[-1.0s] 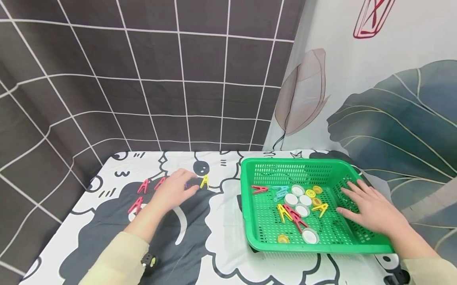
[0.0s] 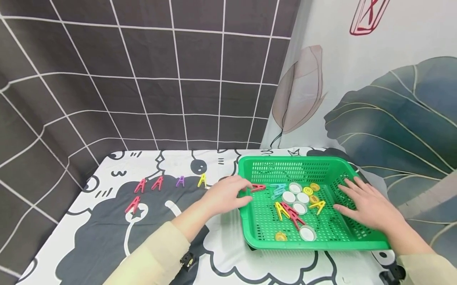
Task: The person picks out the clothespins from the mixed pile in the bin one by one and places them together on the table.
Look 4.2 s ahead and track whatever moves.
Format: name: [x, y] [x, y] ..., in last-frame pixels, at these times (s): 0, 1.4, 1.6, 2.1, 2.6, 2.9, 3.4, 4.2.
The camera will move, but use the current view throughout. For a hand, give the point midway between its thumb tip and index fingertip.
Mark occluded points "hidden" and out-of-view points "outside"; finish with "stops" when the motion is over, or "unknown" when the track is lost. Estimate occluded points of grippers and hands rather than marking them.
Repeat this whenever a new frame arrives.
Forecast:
red clothespin: [297, 221] [297, 221] [297, 221] [297, 221] [298, 226] [294, 228] [291, 231] [302, 220]
left hand: [255, 195] [308, 217] [307, 222] [309, 224] [302, 230] [297, 230] [291, 237] [305, 226]

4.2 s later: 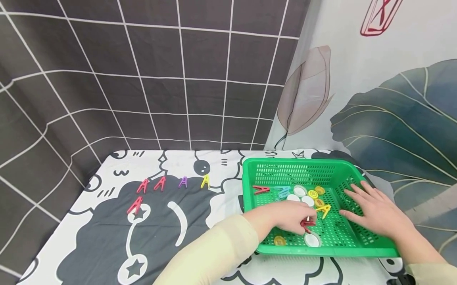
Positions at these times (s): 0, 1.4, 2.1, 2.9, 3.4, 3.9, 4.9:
red clothespin: [308, 225] [307, 208] [291, 188] [239, 165] [205, 172] [172, 185] [155, 202]
left hand: [311, 230] [313, 214] [297, 193] [243, 166] [211, 174] [175, 188] [159, 207]

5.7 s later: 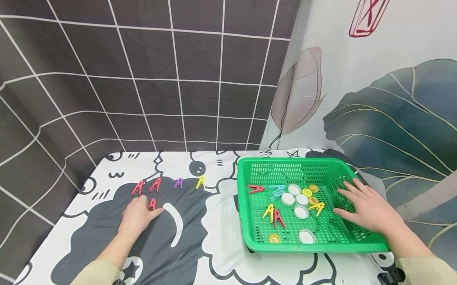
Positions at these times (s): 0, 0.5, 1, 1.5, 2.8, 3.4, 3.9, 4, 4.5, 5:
red clothespin: [278, 218] [278, 218] [278, 218] [278, 218] [278, 218] [281, 221] [284, 223] [284, 224] [285, 226] [286, 232]
left hand: [156, 212] [163, 199] [194, 187] [222, 185] [292, 208] [293, 215] [292, 222] [294, 226] [295, 228] [287, 235]

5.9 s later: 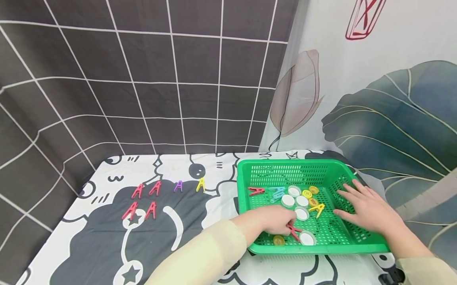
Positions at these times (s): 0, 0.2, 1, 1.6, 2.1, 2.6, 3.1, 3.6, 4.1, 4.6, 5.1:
red clothespin: [293, 231] [291, 230] [290, 231] [294, 227] [295, 226] [296, 220] [297, 218] [297, 212] [300, 202] [294, 189] [277, 173]
left hand: [293, 233] [295, 231] [293, 239] [299, 233] [299, 232] [301, 225] [302, 223] [301, 221] [306, 210] [301, 196] [285, 181]

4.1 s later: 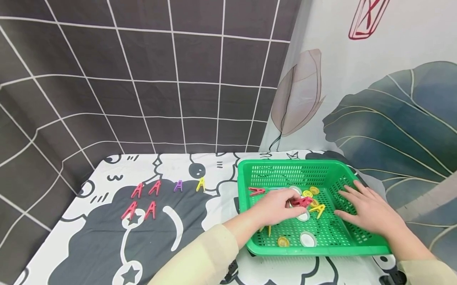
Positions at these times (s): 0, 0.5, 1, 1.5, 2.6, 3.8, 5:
red clothespin: [301, 203] [295, 189] [279, 174] [254, 170] [196, 189] [177, 204] hidden
left hand: [307, 211] [302, 197] [286, 181] [260, 177] [200, 196] [177, 209] [184, 196]

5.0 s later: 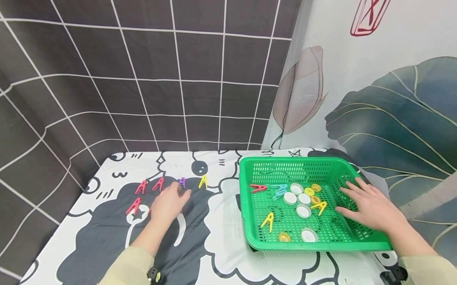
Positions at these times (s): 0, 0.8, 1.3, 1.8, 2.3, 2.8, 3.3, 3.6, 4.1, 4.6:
left hand: [187, 192] [235, 183] [259, 187] [277, 198] [290, 209] [299, 215] [293, 222] [286, 226] [279, 226] [284, 232]

